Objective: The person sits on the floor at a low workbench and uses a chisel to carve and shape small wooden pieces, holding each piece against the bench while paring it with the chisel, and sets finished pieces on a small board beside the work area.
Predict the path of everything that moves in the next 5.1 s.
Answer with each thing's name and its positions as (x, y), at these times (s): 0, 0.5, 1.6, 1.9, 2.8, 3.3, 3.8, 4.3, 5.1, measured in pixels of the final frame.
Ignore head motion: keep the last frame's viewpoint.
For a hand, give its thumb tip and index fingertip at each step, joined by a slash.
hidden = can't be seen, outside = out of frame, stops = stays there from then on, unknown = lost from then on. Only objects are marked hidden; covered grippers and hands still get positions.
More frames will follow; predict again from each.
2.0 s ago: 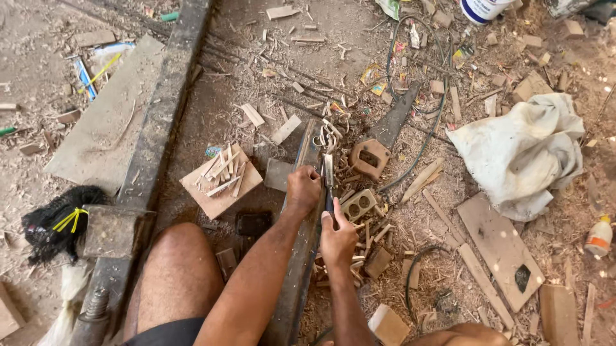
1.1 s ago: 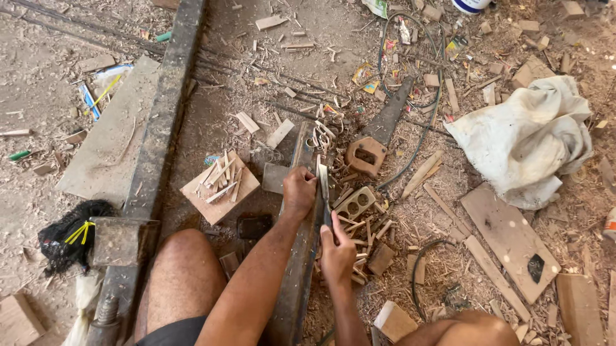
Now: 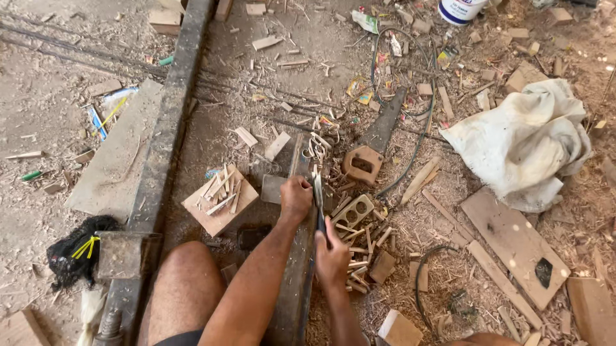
right hand: (319, 237)/(329, 221) (322, 233)/(331, 218) (323, 235)/(333, 220) (323, 250)/(334, 233) (325, 237)/(334, 222) (321, 229)/(331, 214) (323, 229)/(334, 213) (327, 233)/(337, 218) (321, 248)/(333, 233)

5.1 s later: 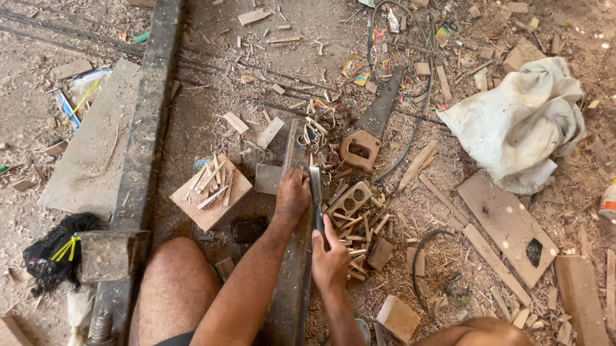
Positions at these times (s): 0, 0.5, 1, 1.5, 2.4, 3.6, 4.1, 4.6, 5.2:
chisel with black handle: (318, 207) (319, 209) (318, 195) (315, 201) (378, 202) (346, 187) (353, 194) (318, 197) (311, 217)
small wooden peg: hidden hidden hidden hidden hidden (284, 173) (298, 164) (307, 164) (310, 165)
left hand: (308, 179)/(306, 179) (308, 181)/(305, 179) (307, 181)/(303, 179) (305, 180)/(303, 178) (306, 231)/(307, 232) (282, 174)/(276, 162) (289, 167)/(288, 164) (303, 174)/(305, 174) (302, 177)/(298, 178)
right hand: (317, 236)/(328, 221) (318, 232)/(330, 213) (317, 227)/(326, 211) (315, 222)/(324, 206) (381, 210)/(382, 199) (346, 202)/(346, 193) (346, 218)/(354, 205) (313, 222)/(326, 205) (307, 241)/(320, 224)

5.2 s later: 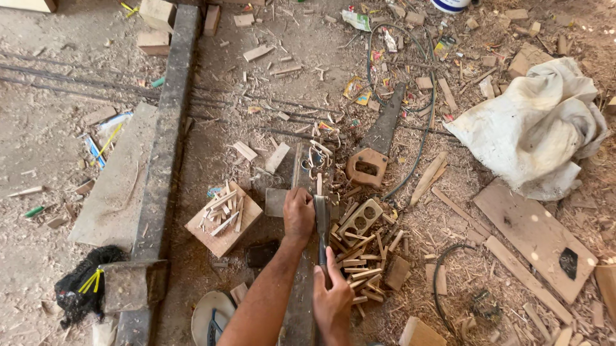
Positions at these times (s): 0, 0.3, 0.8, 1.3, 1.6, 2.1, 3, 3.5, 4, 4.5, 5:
chisel with black handle: (323, 237) (324, 238) (327, 233) (327, 226) (327, 220) (327, 225) (326, 213) (328, 240) (326, 231) (328, 239) (328, 216)
right hand: (321, 262)/(333, 244) (322, 267)/(334, 249) (326, 259)/(336, 240) (326, 262)/(337, 243) (327, 254)/(338, 233) (327, 245)/(337, 226) (325, 242)/(336, 223) (328, 267)/(340, 248) (326, 267)/(337, 247) (327, 256)/(339, 236) (329, 253)/(339, 236)

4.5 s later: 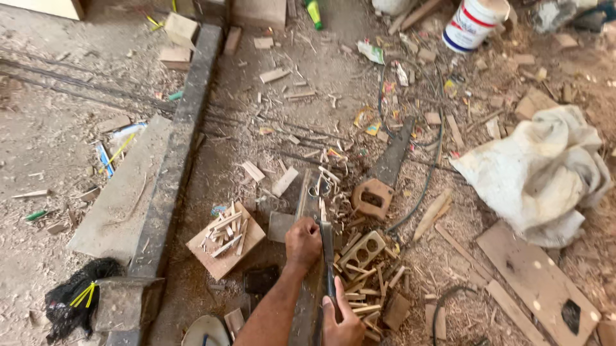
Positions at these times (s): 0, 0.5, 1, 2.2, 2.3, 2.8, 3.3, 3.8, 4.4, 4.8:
chisel with black handle: (329, 267) (330, 243) (329, 250) (331, 264) (331, 262) (334, 258) (333, 250) (332, 261) (336, 241) (331, 242)
left hand: (317, 226)/(313, 231) (318, 227)/(315, 229) (318, 226)/(315, 224) (325, 227)/(317, 231) (325, 229)/(318, 232) (323, 229)/(319, 233) (324, 227)/(317, 231) (322, 229)/(316, 231) (323, 223)/(322, 219) (321, 224)/(320, 222)
right hand: (327, 284)/(340, 264) (329, 281)/(339, 264) (327, 272)/(337, 254) (329, 299)/(344, 279) (330, 299)/(345, 279) (332, 282)/(344, 264) (332, 287)/(344, 269) (330, 281)/(342, 262) (338, 267)/(345, 251) (329, 267)/(340, 249)

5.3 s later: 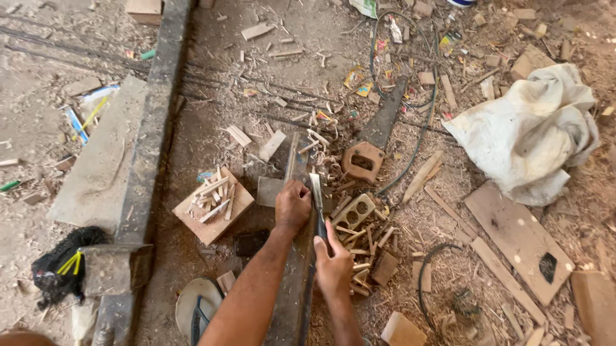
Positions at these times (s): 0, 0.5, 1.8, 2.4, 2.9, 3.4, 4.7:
chisel with black handle: (320, 212) (320, 222) (319, 230) (319, 225) (321, 212) (319, 219) (387, 239)
small wooden peg: (313, 175) (313, 178) (314, 179) (312, 178) (313, 179) (312, 176) (370, 238)
left hand: (308, 192)/(304, 192) (310, 194)/(306, 196) (310, 191)/(305, 192) (309, 191)/(304, 192) (309, 191)/(305, 192) (310, 192)/(308, 189) (314, 260)/(316, 251)
right hand: (317, 247)/(330, 229) (319, 245)/(328, 227) (317, 257)/(330, 239) (319, 250)/(330, 232) (320, 243)/(330, 225) (317, 240)/(328, 220) (387, 244)/(390, 233)

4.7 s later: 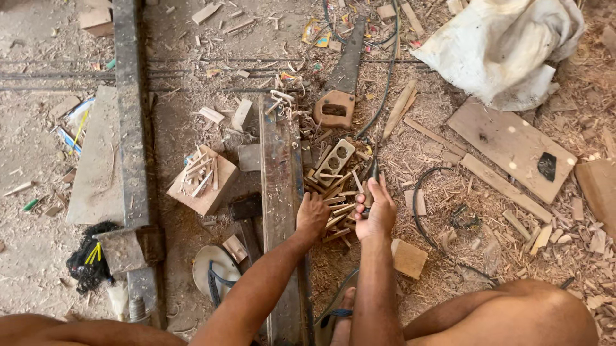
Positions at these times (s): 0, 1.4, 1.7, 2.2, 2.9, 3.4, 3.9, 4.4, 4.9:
chisel with black handle: (372, 178) (306, 160) (304, 160) (305, 164) (306, 184) (308, 182) (305, 169) (308, 172) (305, 158)
left hand: (318, 220)/(319, 211) (288, 156)/(288, 138) (287, 150)/(290, 149) (292, 152)/(291, 153) (295, 154)/(293, 155) (292, 154)/(290, 155) (293, 154)/(292, 156) (297, 154)/(294, 156) (294, 152)/(292, 145)
right hand: (371, 181)/(377, 172) (310, 183)/(316, 166) (308, 182)/(315, 164) (308, 189)/(316, 171) (308, 213)/(319, 193) (311, 208)/(321, 189) (312, 200)/(320, 182) (312, 191)/(319, 173) (309, 182)/(317, 166)

